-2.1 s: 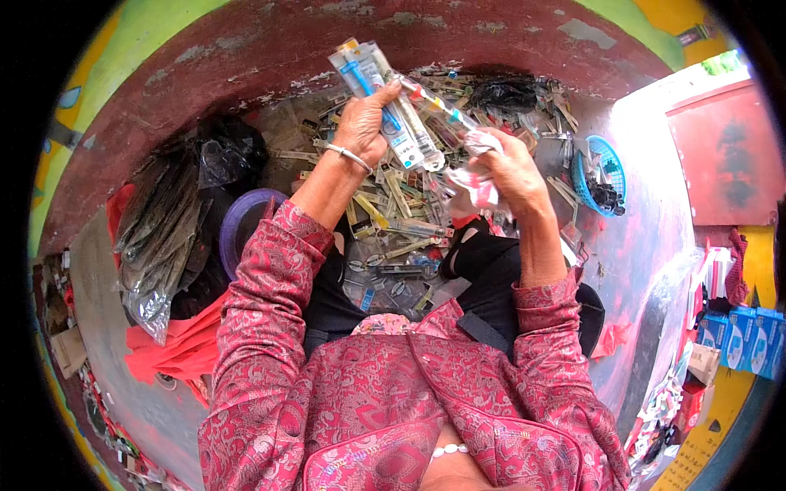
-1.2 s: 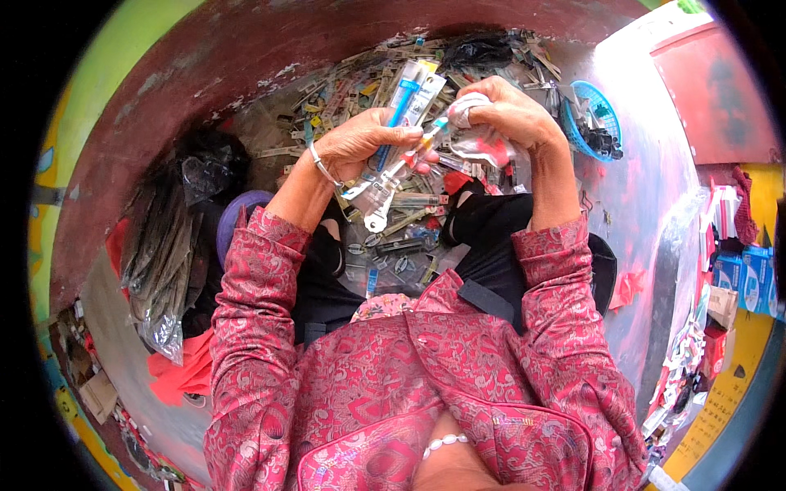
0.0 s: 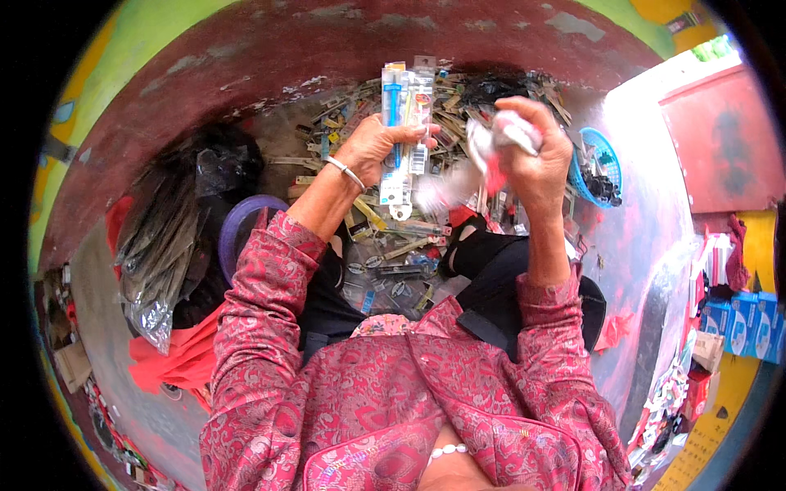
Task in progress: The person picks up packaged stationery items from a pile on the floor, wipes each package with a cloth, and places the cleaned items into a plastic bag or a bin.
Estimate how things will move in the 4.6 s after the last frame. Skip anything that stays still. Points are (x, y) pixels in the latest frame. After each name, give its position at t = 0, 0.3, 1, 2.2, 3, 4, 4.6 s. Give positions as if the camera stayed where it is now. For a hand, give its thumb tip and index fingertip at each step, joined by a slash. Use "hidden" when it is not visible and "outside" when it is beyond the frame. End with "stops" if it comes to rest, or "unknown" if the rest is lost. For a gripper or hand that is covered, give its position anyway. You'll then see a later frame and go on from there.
bundle of packaged pens: (403, 133) (409, 208) (436, 157) (447, 145) (429, 192) (413, 117) (383, 84)
white cloth with red print: (481, 157) (438, 130) (523, 106) (521, 124) (452, 131) (472, 128) (474, 120)
left hand: (425, 128)/(429, 119) (455, 175)/(461, 158) (449, 169)/(456, 153) (452, 159)/(461, 153) (451, 176)/(458, 162) (439, 135)/(435, 129) (412, 114)/(404, 95)
right hand: (496, 141)/(500, 109) (449, 113)/(456, 99) (534, 83)/(534, 87) (539, 96)/(534, 98) (461, 115)/(462, 100) (510, 88)/(483, 82) (503, 97)/(488, 104)

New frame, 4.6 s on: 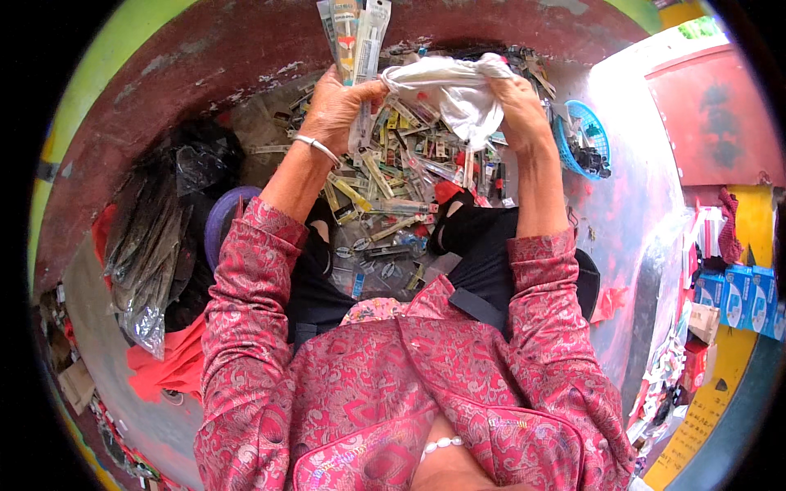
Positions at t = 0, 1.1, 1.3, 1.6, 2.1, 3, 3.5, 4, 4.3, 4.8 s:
bundle of packaged pens: (356, 61) (365, 59) (360, 56) (395, 61) (404, 121) (413, 90) (435, 111) (434, 107) (427, 154) (428, 128)
white cloth with red print: (452, 92) (428, 109) (423, 106) (418, 133) (432, 69) (469, 117) (470, 126) (474, 126) (453, 79) (465, 71)
left hand: (387, 90)/(379, 71) (388, 90)/(381, 82) (387, 87)/(380, 76) (403, 102)/(402, 89) (428, 136)/(432, 114) (411, 96)/(432, 100) (440, 120)/(441, 108) (443, 133)/(442, 109) (448, 151)/(450, 123) (439, 151)/(442, 128)
right hand: (481, 67)/(466, 75) (477, 99)/(476, 86) (515, 96)/(509, 83) (435, 132)/(420, 98) (434, 86)/(443, 75) (497, 77)/(476, 80) (449, 96)/(450, 86) (482, 79)/(481, 86) (437, 85)/(452, 84) (462, 82)/(465, 82)

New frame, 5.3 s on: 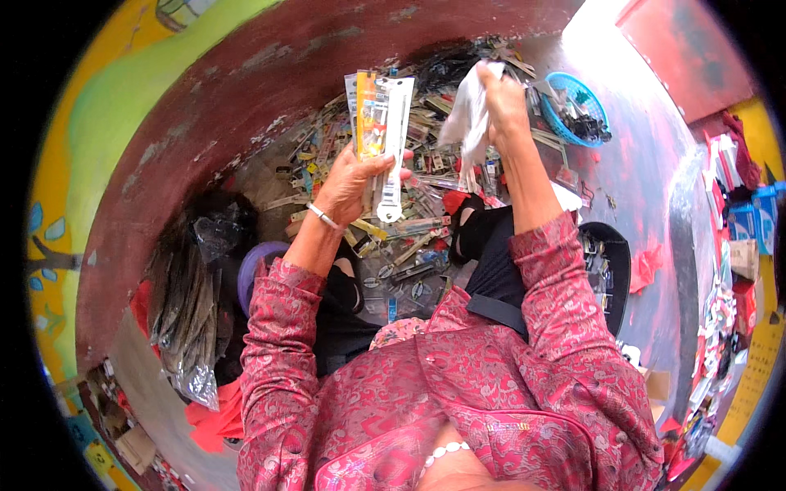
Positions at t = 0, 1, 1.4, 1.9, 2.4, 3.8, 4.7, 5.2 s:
bundle of packaged pens: (382, 135) (389, 137) (408, 159) (410, 169) (396, 128) (416, 156) (371, 118) (366, 153)
white cloth with red print: (469, 113) (441, 124) (462, 90) (411, 84) (421, 106) (470, 92) (407, 195) (407, 207)
left hand: (395, 156)/(396, 136) (406, 161)/(406, 139) (416, 184)/(420, 161) (416, 187)/(418, 166) (401, 163)/(388, 122) (414, 172)/(419, 152) (371, 127)/(392, 121) (353, 118)/(366, 109)
right hand: (475, 63)/(470, 82) (434, 82)/(434, 93) (413, 85)/(425, 89) (406, 85)/(419, 87) (389, 106)/(423, 103) (482, 50)/(481, 60) (385, 158)/(391, 157) (382, 143)/(397, 163)

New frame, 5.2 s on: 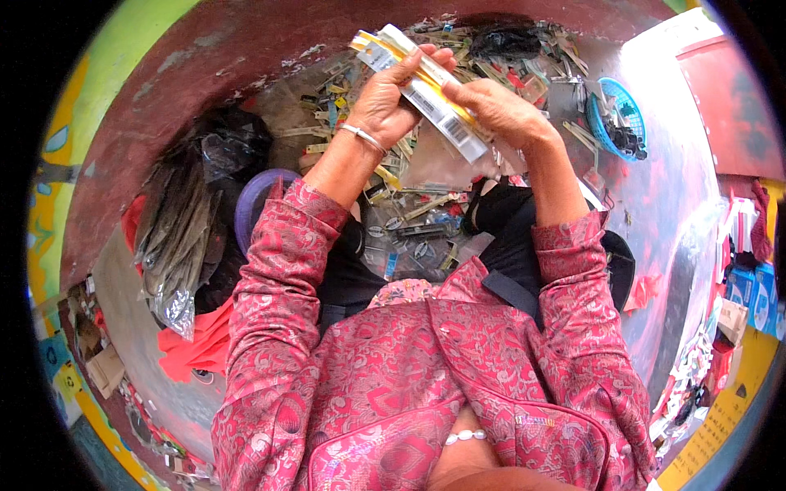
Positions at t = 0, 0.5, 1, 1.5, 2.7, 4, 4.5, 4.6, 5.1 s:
bundle of packaged pens: (420, 92) (416, 92) (387, 72) (400, 79) (413, 102) (416, 88) (426, 67) (423, 75) (412, 77)
white cloth with red print: (448, 160) (457, 53) (505, 107) (487, 84) (525, 89) (477, 159) (462, 164) (470, 165) (451, 172)
left hand: (417, 52)/(431, 47) (415, 57)/(422, 53) (371, 35)/(378, 31) (384, 38)/(406, 36) (416, 57)/(435, 56) (415, 50)/(428, 51) (452, 92)/(453, 73) (451, 90)/(457, 81) (443, 80)/(447, 81)
right hand: (443, 86)/(447, 112) (460, 62)/(462, 68) (497, 63)/(490, 86) (471, 86)/(472, 71) (524, 48)/(509, 58) (439, 106)/(443, 116) (423, 121)/(412, 111) (415, 126)/(406, 113) (420, 127)/(421, 118)

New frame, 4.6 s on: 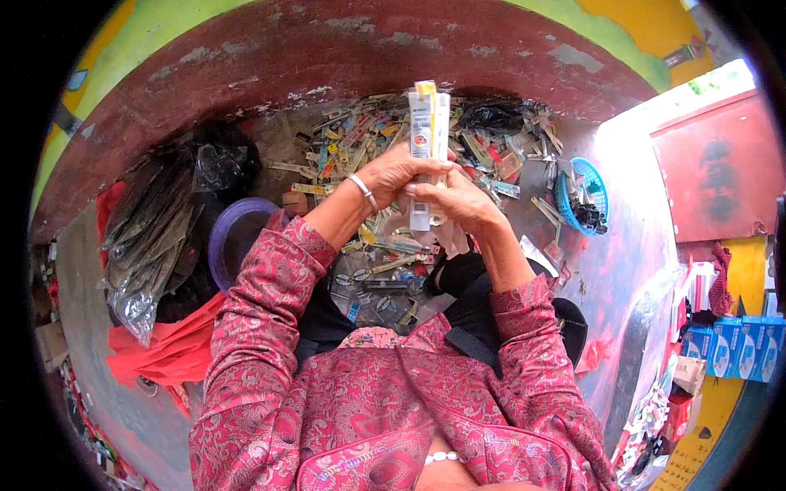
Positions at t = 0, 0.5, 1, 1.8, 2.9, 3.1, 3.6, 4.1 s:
bundle of packaged pens: (427, 145) (418, 144) (433, 171) (440, 171) (411, 141) (402, 133) (404, 133) (395, 131)
white cloth with red print: (452, 231) (434, 234) (463, 179) (478, 176) (474, 187) (454, 213) (461, 202) (476, 148)
left hand: (449, 163)/(453, 155) (443, 153)/(445, 153) (445, 199)/(454, 182) (436, 172)/(467, 183) (429, 140)/(440, 121) (420, 130)/(430, 107) (420, 134)/(434, 108) (422, 132)/(427, 120)
right hand: (412, 189)/(404, 175) (416, 191)/(416, 182) (480, 120)/(486, 129) (463, 150)/(455, 142) (484, 144)/(473, 162) (442, 181)/(447, 183) (456, 168)/(448, 165) (453, 157)/(477, 154)

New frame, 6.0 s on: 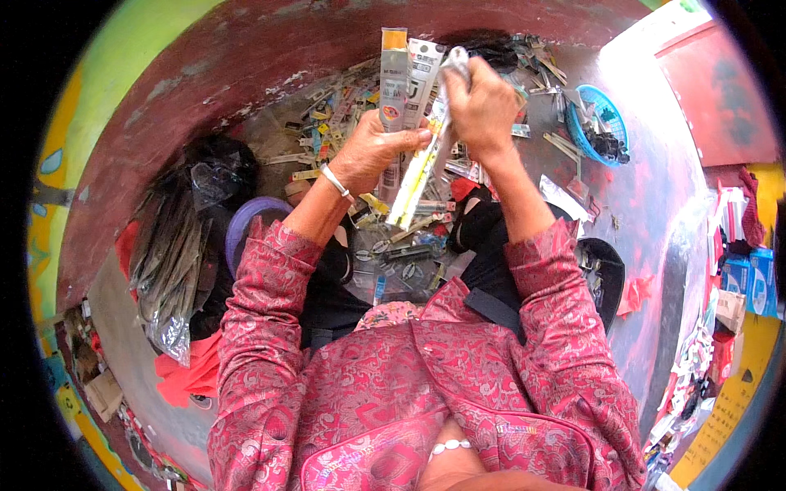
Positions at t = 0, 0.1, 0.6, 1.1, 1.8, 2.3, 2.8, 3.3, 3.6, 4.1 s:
bundle of packaged pens: (405, 110) (391, 106) (381, 102) (353, 97) (379, 110) (376, 103) (369, 106) (391, 96) (395, 134) (404, 122)
white cloth with red print: (456, 74) (483, 97) (423, 92) (423, 160) (428, 194) (445, 179) (442, 163) (468, 188) (483, 164) (428, 125)
clear package with blue pen: hidden hidden hidden hidden (383, 87) (377, 85) (392, 76) (433, 160) (420, 164) hidden
left hand: (425, 130)/(428, 124) (419, 122)/(422, 116) (410, 113)/(412, 104) (376, 84)/(378, 80) (367, 87)/(403, 70) (374, 88)/(393, 73) (379, 91)/(394, 83) (402, 136)/(415, 123) (413, 144)/(433, 141) (428, 134)/(429, 124)
right hand: (453, 71)/(466, 78) (500, 54)/(507, 62) (417, 102)/(428, 99) (403, 133)/(413, 132) (414, 122)/(416, 142) (432, 103)/(439, 142) (435, 122)/(436, 132) (468, 160)/(461, 167) (469, 131)/(465, 134) (422, 111)/(424, 117)

